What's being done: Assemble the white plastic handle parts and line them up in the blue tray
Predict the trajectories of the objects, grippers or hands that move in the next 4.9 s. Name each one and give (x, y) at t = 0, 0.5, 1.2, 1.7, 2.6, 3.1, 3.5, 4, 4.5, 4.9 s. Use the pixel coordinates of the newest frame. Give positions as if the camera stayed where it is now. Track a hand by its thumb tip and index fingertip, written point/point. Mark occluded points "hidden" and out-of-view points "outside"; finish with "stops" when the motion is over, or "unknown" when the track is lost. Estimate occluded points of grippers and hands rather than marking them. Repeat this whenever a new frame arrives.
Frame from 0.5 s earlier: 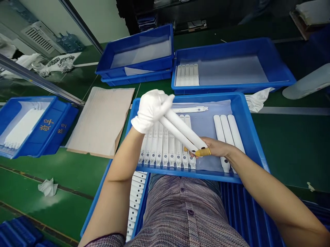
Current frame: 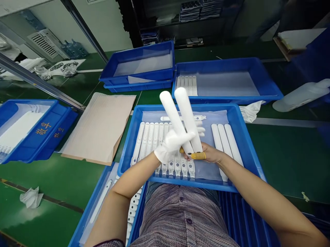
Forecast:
white plastic handle: (176, 121) (170, 118) (181, 131) (180, 132) (159, 119) (158, 121) (185, 151) (196, 154) (196, 152) (196, 150)
white plastic handle: (189, 120) (193, 116) (196, 133) (192, 131) (183, 128) (181, 129) (204, 145) (203, 150) stops
white plastic handle: (181, 118) (181, 118) (181, 118) (181, 118) (181, 118) (181, 118) (181, 118) (181, 118) (184, 120) (184, 131)
left hand: (192, 123)/(196, 117) (184, 124)/(187, 119) (180, 126)/(188, 127) (176, 126)/(183, 129) (171, 118)/(174, 124) (169, 117)/(173, 125) (192, 134)/(191, 127) (203, 137)/(196, 135) (202, 150)/(200, 138) (184, 123)/(188, 121)
right hand: (192, 157)/(183, 153) (189, 133)/(193, 117) (193, 130)/(195, 126) (191, 133)/(192, 123) (190, 141)/(182, 134) (187, 142)/(180, 133) (205, 147)/(202, 133) (203, 150)/(200, 140) (200, 119)/(197, 119) (203, 137)/(199, 138)

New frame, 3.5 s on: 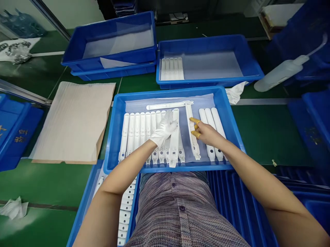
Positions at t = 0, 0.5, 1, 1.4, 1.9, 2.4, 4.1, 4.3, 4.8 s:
white plastic handle: (174, 139) (186, 140) (186, 138) stops
white plastic handle: (169, 106) (169, 106) (171, 106) (171, 118) (179, 126) (167, 112) hidden (139, 101) (145, 111)
white plastic handle: (205, 126) (205, 126) (205, 126) (205, 126) (209, 135) (201, 125) (165, 130) (163, 133) (161, 125)
left hand: (180, 121)/(178, 114) (192, 123)/(185, 122) (191, 136)/(189, 124) (171, 109)/(175, 107) (175, 113)/(178, 119) (169, 113)/(170, 114) unknown
right hand: (194, 132)/(190, 119) (192, 136)/(189, 126) (188, 105)/(185, 104) (191, 123)/(188, 124) (199, 110)/(201, 107) (202, 130)/(197, 122) (177, 125)/(161, 133) (172, 131)/(160, 138) (173, 132)/(166, 126)

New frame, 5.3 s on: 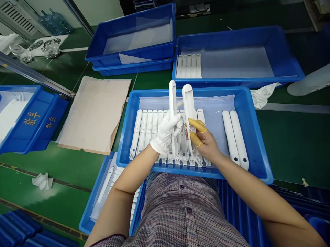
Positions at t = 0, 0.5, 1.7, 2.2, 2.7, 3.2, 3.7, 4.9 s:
white plastic handle: (173, 117) (164, 112) (173, 124) (176, 133) (178, 138) (221, 136) (218, 140) (218, 131)
white plastic handle: (191, 120) (186, 121) (212, 137) stops
white plastic handle: (239, 139) (239, 139) (239, 139) (239, 139) (239, 139) (239, 139) (256, 149) (309, 144)
left hand: (180, 112)/(183, 123) (170, 108)/(177, 125) (179, 110)/(178, 104) (172, 107)/(174, 107) unknown
right hand: (189, 133)/(185, 120) (194, 133)/(184, 124) (215, 134)/(210, 127) (182, 148)/(178, 134) (187, 149)/(182, 136) (225, 141)/(223, 134) (220, 112)/(223, 110) (251, 105)/(228, 103)

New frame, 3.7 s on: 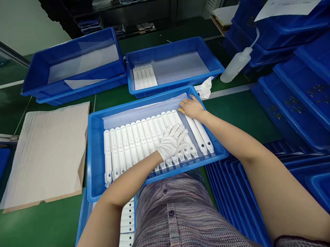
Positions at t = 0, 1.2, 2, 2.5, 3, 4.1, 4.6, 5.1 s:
white plastic handle: (185, 134) (163, 123) stops
white plastic handle: (196, 134) (180, 128) (133, 128) (130, 135) (137, 116) (145, 125) (141, 124) (134, 120)
white plastic handle: (203, 133) (191, 126) (125, 130) (111, 134) (131, 115) (149, 121) (144, 120) (141, 113)
left hand: (187, 145)/(188, 132) (184, 113)/(186, 108) (149, 122)/(148, 120) (82, 95)/(103, 92) unknown
right hand: (179, 109)/(182, 107) (183, 101)/(174, 103) (158, 155)/(151, 146) (160, 157)/(150, 150) (152, 141)/(152, 128) (157, 127)/(158, 117) (155, 135)/(151, 119) (159, 134)/(153, 122)

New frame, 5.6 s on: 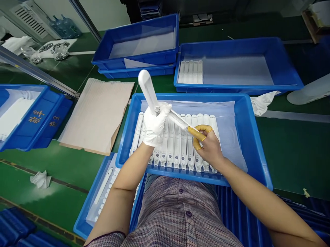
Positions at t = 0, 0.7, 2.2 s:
white plastic handle: (152, 99) (169, 118) (239, 130)
white plastic handle: (181, 123) (232, 144) (226, 146)
left hand: (171, 103)/(167, 108) (174, 107)/(177, 107) (186, 123)/(189, 118)
right hand: (196, 138)/(187, 129) (232, 150)/(229, 138) (241, 144)/(243, 129)

